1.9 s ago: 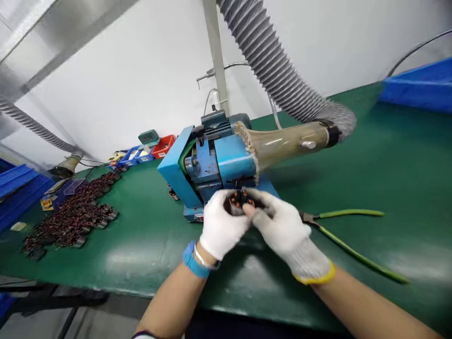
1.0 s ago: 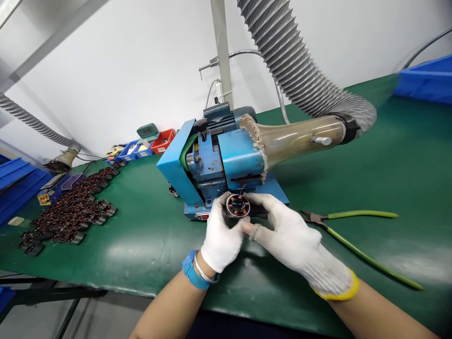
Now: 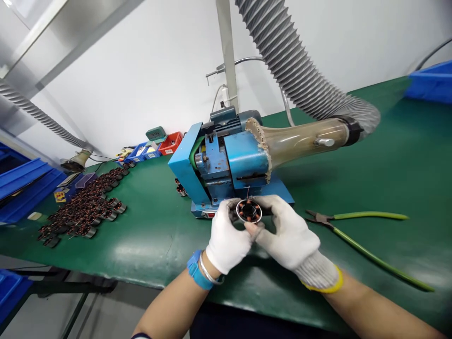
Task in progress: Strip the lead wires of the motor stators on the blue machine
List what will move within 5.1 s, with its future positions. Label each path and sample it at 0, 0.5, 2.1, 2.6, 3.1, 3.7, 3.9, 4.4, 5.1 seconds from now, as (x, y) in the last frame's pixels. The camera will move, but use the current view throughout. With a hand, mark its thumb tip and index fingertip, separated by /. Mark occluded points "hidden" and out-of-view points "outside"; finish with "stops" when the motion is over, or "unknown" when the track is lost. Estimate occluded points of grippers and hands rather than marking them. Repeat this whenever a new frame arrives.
copper-wound motor stator: (249, 212) (245, 204) (156, 225) (124, 194) stops
copper-wound motor stator: hidden hidden hidden hidden (174, 208) (252, 191) (251, 188) (246, 216) (246, 218)
left hand: (262, 224)/(244, 203) (262, 217)/(240, 199) (152, 220)/(162, 220) (162, 205)/(144, 196) (187, 212)/(177, 203) (261, 204)/(247, 191) (261, 198)/(246, 189) (261, 226)/(239, 204) (255, 226)/(247, 209)
right hand: (247, 220)/(250, 201) (242, 213)/(244, 193) unknown

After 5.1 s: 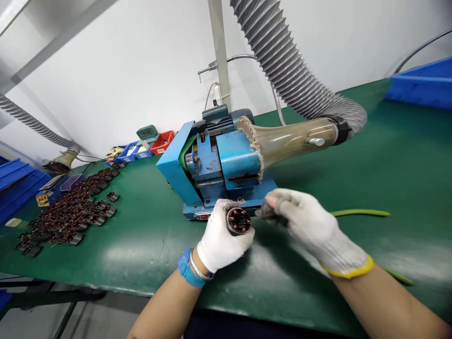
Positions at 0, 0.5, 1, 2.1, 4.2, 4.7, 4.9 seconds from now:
copper-wound motor stator: (238, 220) (237, 213) (242, 190) (240, 213) (108, 205) stops
copper-wound motor stator: hidden hidden hidden hidden hidden (166, 215) (201, 240)
left hand: (247, 228)/(239, 212) (251, 224)/(235, 200) (266, 195)/(241, 185) (254, 218)/(235, 199) (167, 194)/(157, 188) (179, 220)/(170, 208) (208, 253)/(200, 223)
right hand: (259, 203)/(265, 215) (259, 199)/(259, 197) (242, 199)/(240, 183) (255, 200)/(254, 195) unknown

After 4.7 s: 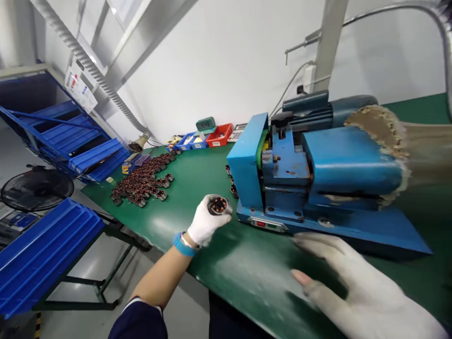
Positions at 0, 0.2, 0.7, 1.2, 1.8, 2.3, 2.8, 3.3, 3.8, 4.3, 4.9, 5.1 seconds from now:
copper-wound motor stator: (218, 205) (259, 245) (311, 259) (346, 225) (354, 203) (343, 242) (318, 233) (313, 238) (313, 237) (340, 237) (347, 210) (350, 217)
left hand: (231, 215)/(223, 200) (265, 263)/(262, 228) (291, 268)/(305, 243) (341, 241)/(330, 211) (367, 225)/(344, 205) (344, 256)/(329, 222) (332, 255)/(306, 219) (330, 256)/(306, 224) (331, 256)/(305, 216) (366, 262)/(329, 221) (391, 225)/(339, 202) (385, 238)/(335, 210)
right hand: (297, 267)/(294, 245) (288, 275)/(283, 245) (332, 307)/(312, 230) (326, 230)/(333, 211) (338, 204)/(329, 201) (332, 246)/(329, 221) (399, 246)/(384, 213) (394, 230)/(388, 236) (335, 243)/(332, 227) (364, 228)/(360, 218) (333, 216)/(328, 199) (340, 229)/(335, 208)

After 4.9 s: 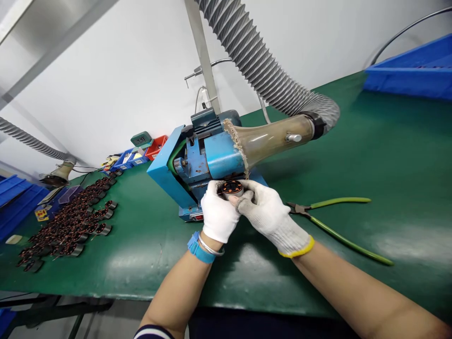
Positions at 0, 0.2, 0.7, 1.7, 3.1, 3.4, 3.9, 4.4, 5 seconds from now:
copper-wound motor stator: (232, 190) (233, 194) (230, 214) (228, 194) (113, 219) stops
copper-wound motor stator: hidden hidden hidden hidden (162, 225) (209, 243) (209, 234) (219, 211) (229, 188)
left hand: (252, 191)/(231, 186) (252, 200)/(230, 192) (246, 215)/(224, 205) (242, 202)/(222, 192) (176, 227)/(161, 217) (223, 257)/(211, 231) (223, 245)/(209, 224) (234, 222)/(217, 204) (245, 198)/(223, 185)
right hand: (229, 197)/(228, 185) (232, 204)/(231, 190) (260, 186)/(258, 193) (231, 198)/(226, 186) unknown

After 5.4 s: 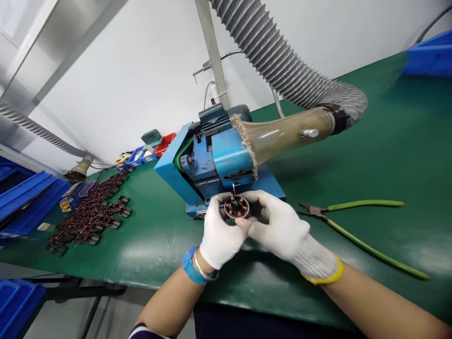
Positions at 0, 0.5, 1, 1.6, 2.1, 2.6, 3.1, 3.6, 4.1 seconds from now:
copper-wound motor stator: (236, 208) (227, 210) (229, 211) (231, 215) (239, 221) (237, 194) (237, 186) (239, 210) (228, 209)
left hand: (250, 216)/(231, 196) (236, 228)/(229, 199) (239, 222)/(227, 203) (235, 221)/(227, 201) (247, 222)/(234, 208) (256, 198)/(235, 187) (252, 187)/(236, 182) (254, 224)/(237, 198) (237, 218)/(223, 199)
right hand: (236, 214)/(235, 196) (242, 222)/(234, 191) (248, 218)/(243, 180) (259, 202)/(251, 200) (257, 187)/(262, 193) (234, 202)/(236, 184) (236, 191)/(234, 180) (237, 221)/(236, 198) unknown

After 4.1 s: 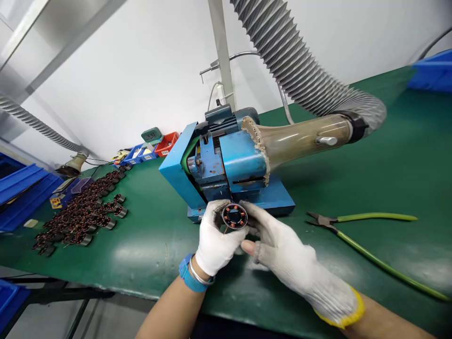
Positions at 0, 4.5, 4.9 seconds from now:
copper-wound motor stator: hidden (187, 192) (211, 258)
left hand: (245, 227)/(230, 206) (189, 198)/(187, 193) (200, 271)/(205, 268)

